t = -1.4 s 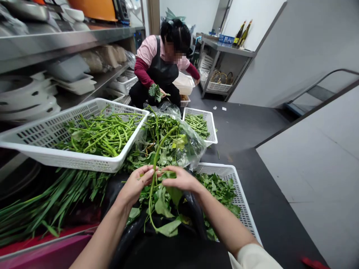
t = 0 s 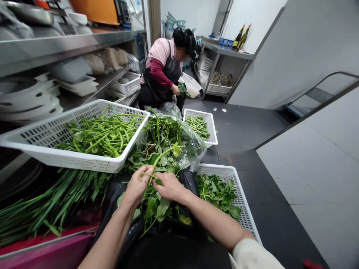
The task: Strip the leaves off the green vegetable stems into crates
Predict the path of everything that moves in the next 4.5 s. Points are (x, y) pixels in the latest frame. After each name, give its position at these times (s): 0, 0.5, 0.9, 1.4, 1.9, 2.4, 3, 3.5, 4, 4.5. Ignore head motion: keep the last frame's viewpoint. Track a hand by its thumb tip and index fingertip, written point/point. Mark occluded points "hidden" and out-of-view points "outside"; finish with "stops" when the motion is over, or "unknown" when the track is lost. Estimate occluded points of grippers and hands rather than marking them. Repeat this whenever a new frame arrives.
green vegetable stem: (156, 161) (155, 152) (159, 154) (156, 160) (108, 125) hidden hidden hidden hidden hidden
green vegetable stem: hidden hidden hidden hidden hidden (157, 142) (173, 114) (152, 162) (151, 156) (145, 154)
left hand: (157, 168)/(153, 172) (152, 166)/(152, 167) (151, 170)/(151, 172) (148, 176)/(147, 178) (114, 129)/(116, 134) (138, 160)/(138, 159) (160, 151)/(159, 144) (144, 145)/(143, 146) (149, 148)/(147, 149) (157, 157)/(155, 157)
right hand: (154, 183)/(153, 185) (154, 193)/(153, 193) (173, 154)/(179, 146) (170, 151)/(173, 157) (158, 169)/(159, 160) (164, 150)/(167, 148) (158, 100)/(167, 108) (175, 163)/(173, 169) (173, 170)/(176, 175) (163, 172)/(170, 176)

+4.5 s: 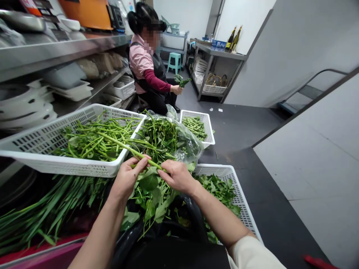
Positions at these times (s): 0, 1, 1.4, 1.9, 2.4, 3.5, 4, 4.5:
green vegetable stem: (140, 155) (156, 162) (175, 149) (164, 154) (143, 130) hidden hidden hidden
green vegetable stem: hidden hidden hidden hidden hidden (160, 148) (158, 164) (156, 163)
left hand: (153, 158)/(150, 159) (143, 158)/(143, 165) (182, 190)/(178, 200) (155, 159)/(150, 153) (148, 171)/(147, 162) (163, 144)/(160, 145) unknown
right hand: (159, 172)/(166, 177) (181, 183)/(185, 190) (174, 172)/(176, 178) (175, 188)/(182, 195) (153, 149)/(154, 155) (154, 130)/(157, 134) (176, 172)/(173, 176) (173, 171)/(175, 178)

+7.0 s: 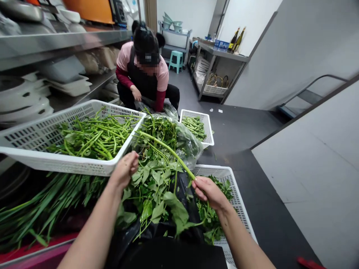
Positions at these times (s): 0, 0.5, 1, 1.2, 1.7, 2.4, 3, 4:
green vegetable stem: (171, 151) (170, 149) (171, 138) (163, 139) (127, 116) hidden hidden hidden
green vegetable stem: hidden hidden hidden hidden hidden (151, 142) (157, 154) (157, 160)
left hand: (137, 150)/(137, 158) (164, 167)/(163, 171) (150, 171)/(147, 167) (163, 177)/(160, 183) (138, 173)/(139, 172) (146, 155)/(147, 154) (151, 141)/(153, 141) (158, 154)/(156, 159)
right hand: (193, 179)/(194, 189) (187, 176)/(187, 185) (183, 165)/(183, 173) (161, 159)/(164, 164) (133, 138)/(132, 143) (156, 149)/(159, 151) (164, 168)/(163, 174) (188, 156)/(187, 163)

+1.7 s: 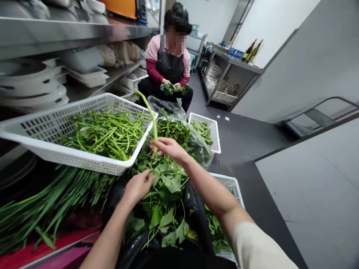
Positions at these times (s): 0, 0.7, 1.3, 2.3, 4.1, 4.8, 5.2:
green vegetable stem: hidden (168, 145) (184, 163) (180, 168) hidden hidden hidden
green vegetable stem: hidden hidden hidden hidden hidden (172, 155) (177, 164)
left hand: (154, 177)/(153, 175) (167, 161)/(166, 159) (177, 148)/(180, 149) (184, 163)/(179, 167) unknown
right hand: (156, 142)/(153, 146) (173, 154)/(176, 156) (193, 181)/(190, 185) (210, 167)/(207, 175) (170, 183)/(168, 169) (184, 167)/(182, 172) (184, 176)/(188, 179)

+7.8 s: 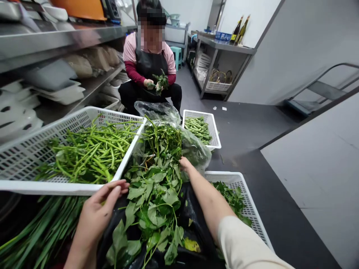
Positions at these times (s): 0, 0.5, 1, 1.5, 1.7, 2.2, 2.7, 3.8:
green vegetable stem: hidden (142, 161) (118, 123) (119, 166) (114, 167) (120, 171) (136, 174) (158, 194)
left hand: (124, 186)/(126, 184) (161, 170)/(159, 169) (123, 121)/(123, 128) (91, 146)/(92, 152) (92, 150)/(90, 154) (113, 160)/(108, 170) (135, 169)/(134, 175) (166, 189)/(163, 187)
right hand: (176, 155)/(177, 154) (164, 173)/(166, 171) (193, 158)/(188, 161) (191, 213)/(182, 208) (182, 214)/(183, 211) (238, 218)/(229, 225) (208, 237)/(202, 243) (159, 241)/(161, 249)

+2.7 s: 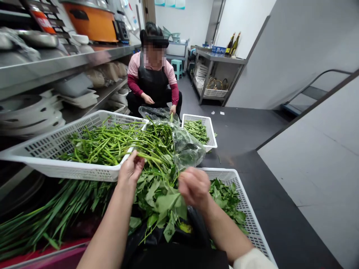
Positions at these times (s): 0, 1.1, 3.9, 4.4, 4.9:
green vegetable stem: (137, 154) (153, 165) hidden hidden hidden
green vegetable stem: hidden hidden (149, 149) (157, 159) (155, 164)
left hand: (137, 151)/(136, 154) (159, 162)/(158, 165) (150, 157)/(148, 156) (151, 140)/(149, 141) (147, 146)/(145, 145)
right hand: (182, 179)/(179, 187) (152, 192)/(154, 200) (155, 159)/(160, 162) (163, 161)/(163, 165) (164, 175)/(162, 180)

